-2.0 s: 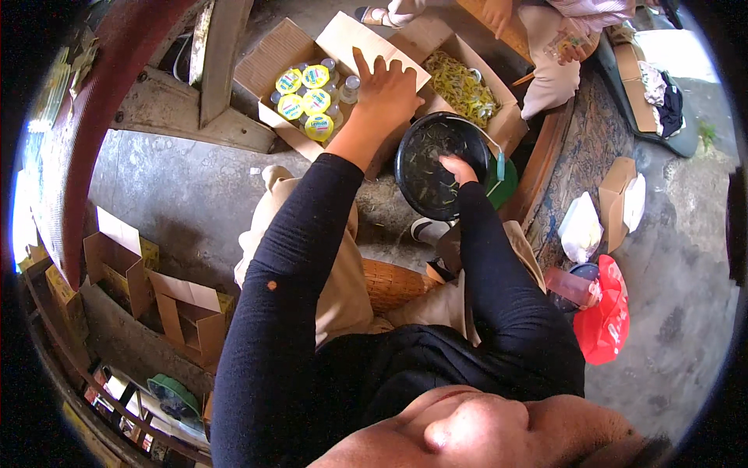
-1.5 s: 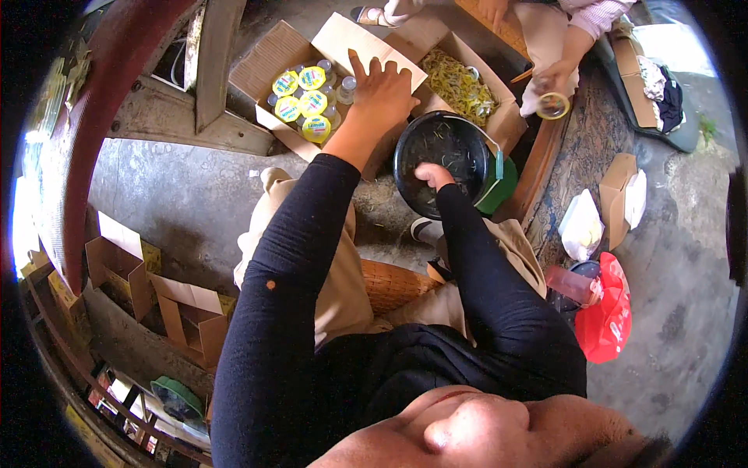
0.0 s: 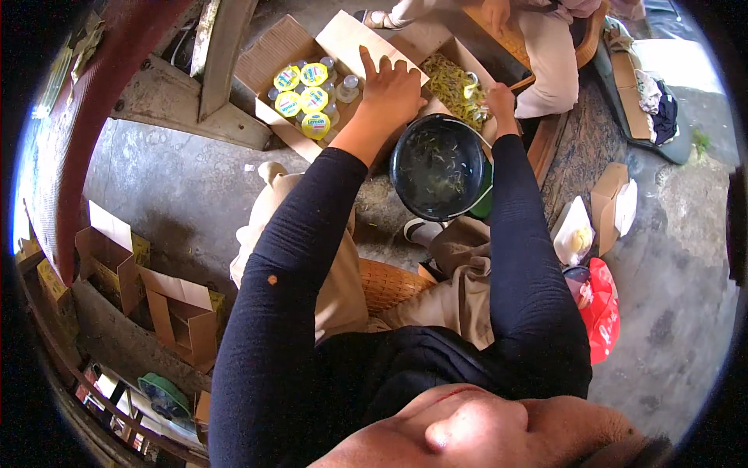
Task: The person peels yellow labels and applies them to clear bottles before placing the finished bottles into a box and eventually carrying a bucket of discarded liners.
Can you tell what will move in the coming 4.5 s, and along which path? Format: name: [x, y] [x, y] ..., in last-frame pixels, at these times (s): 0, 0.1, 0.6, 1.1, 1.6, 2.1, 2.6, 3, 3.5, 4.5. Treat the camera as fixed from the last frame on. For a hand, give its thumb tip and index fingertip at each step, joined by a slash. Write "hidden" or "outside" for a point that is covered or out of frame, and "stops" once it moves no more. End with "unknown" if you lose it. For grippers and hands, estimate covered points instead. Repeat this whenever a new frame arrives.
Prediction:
small clump of yellow label scraps: hidden hidden hidden hidden [449, 138] [471, 134] hidden hidden hidden hidden
small clump of yellow and white label scraps: hidden hidden hidden hidden hidden hidden hidden [422, 144] [430, 145] [447, 146]
right hand: [483, 91]/[493, 82] [478, 89]/[489, 80] [428, 153]/[438, 147] [423, 187]/[425, 185] [452, 148]/[452, 145] [452, 119]/[454, 118] [405, 151]/[405, 149] [414, 146]/[415, 147] [434, 165]/[433, 164] [449, 145]/[443, 139]

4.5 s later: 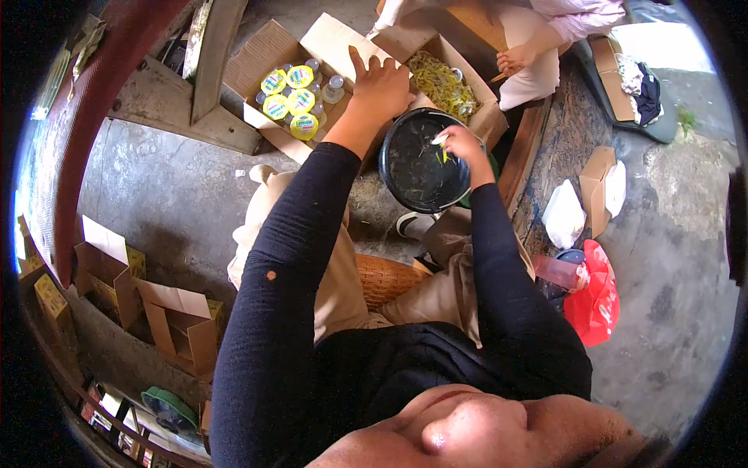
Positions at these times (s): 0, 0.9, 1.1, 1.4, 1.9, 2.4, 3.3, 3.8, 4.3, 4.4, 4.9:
black plastic bucket with teal handle grip: [427, 160] [427, 160] [427, 160] [427, 160] [427, 160] [437, 166] [440, 155] [435, 155] [427, 159] [433, 162] [489, 148]
small clump of yellow and white label scraps: [442, 143] [465, 107] hidden hidden hidden hidden hidden hidden hidden hidden hidden
left hand: [408, 98]/[396, 75] [405, 99]/[395, 76] [412, 101]/[402, 77] [412, 99]/[402, 76] [413, 99]/[403, 73] [396, 123]/[384, 95] [364, 166]/[368, 136] [368, 171]/[371, 153] [264, 215]/[273, 185] [204, 259]/[206, 232] [174, 339]/[165, 328]
right hand: [444, 141]/[438, 136] [464, 103]/[467, 104] [435, 139]/[440, 137] [427, 164]/[423, 154] [454, 156]/[451, 150] [469, 162]/[470, 154] [432, 159]/[431, 171] [436, 162]/[433, 179] [432, 158]/[429, 171] [435, 156]/[432, 168] [512, 143]/[527, 153]

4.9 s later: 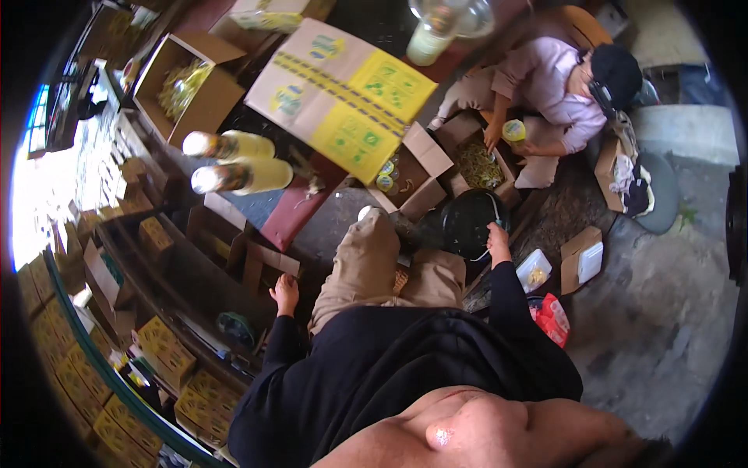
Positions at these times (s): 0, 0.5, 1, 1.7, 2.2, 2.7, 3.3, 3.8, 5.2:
black plastic bucket with teal handle grip: [472, 225] [480, 217] [478, 216] [441, 250] [408, 271] [388, 290] [319, 285] [286, 257] hidden
left hand: [295, 281]/[290, 275] [275, 278]/[272, 275] [273, 279]/[271, 274] [191, 242]/[191, 239] [191, 193]/[190, 189] [179, 182]/[180, 182] [160, 159]/[161, 160] [146, 147]/[147, 145] [114, 140]/[116, 139]
right hand: [489, 222]/[495, 230] [514, 217]/[520, 227] [504, 220]/[510, 228] [503, 266]/[504, 282] [440, 288]/[440, 301] [410, 322]/[401, 326] [329, 328]/[324, 337] [264, 333]/[258, 342] [160, 274]/[158, 281]

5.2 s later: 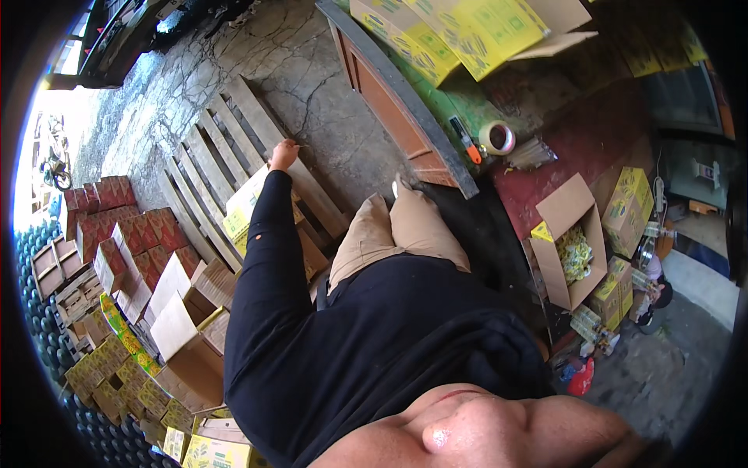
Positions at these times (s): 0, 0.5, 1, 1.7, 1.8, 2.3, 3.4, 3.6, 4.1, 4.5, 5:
black plastic bucket with teal handle grip: hidden hidden [435, 213] [366, 160] [360, 148] [324, 97] [319, 6] [320, 5] outside [335, 13] [341, 14]
left hand: [299, 145]/[296, 142] [297, 120]/[296, 119] [299, 84]/[300, 82] [282, 54]/[284, 53] [294, 57]/[297, 56] [302, 95]/[304, 92] [295, 19]/[294, 21] [307, 13]/[309, 14] [328, 1]/[331, 1] outside outside
right hand: [485, 382]/[482, 388] [476, 348]/[473, 352] [438, 311]/[434, 314] [380, 175]/[378, 182] [369, 161]/[367, 168] [315, 100]/[317, 112] outside outside outside [289, 32]/[293, 28] [297, 82]/[302, 80]

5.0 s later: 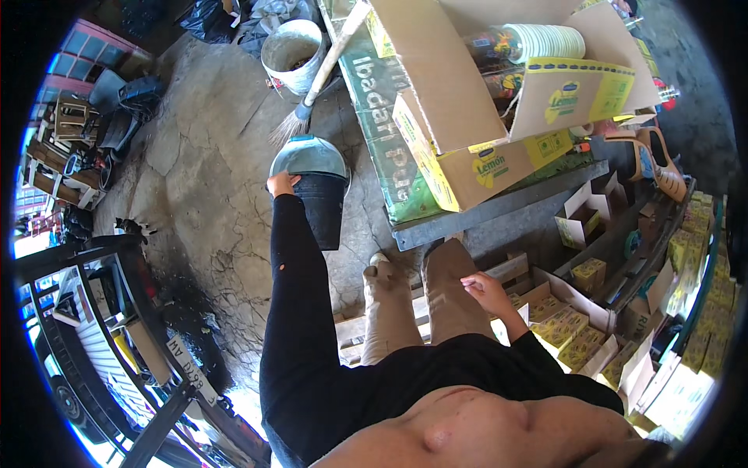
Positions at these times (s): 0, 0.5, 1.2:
black plastic bucket with teal handle grip: [318, 205] [311, 226] [173, 272]
left hand: [286, 170]/[286, 170] [291, 229]/[289, 228] [119, 288]/[119, 272]
right hand: [467, 287]/[463, 282] [485, 282]/[482, 275] [511, 276]/[510, 270]

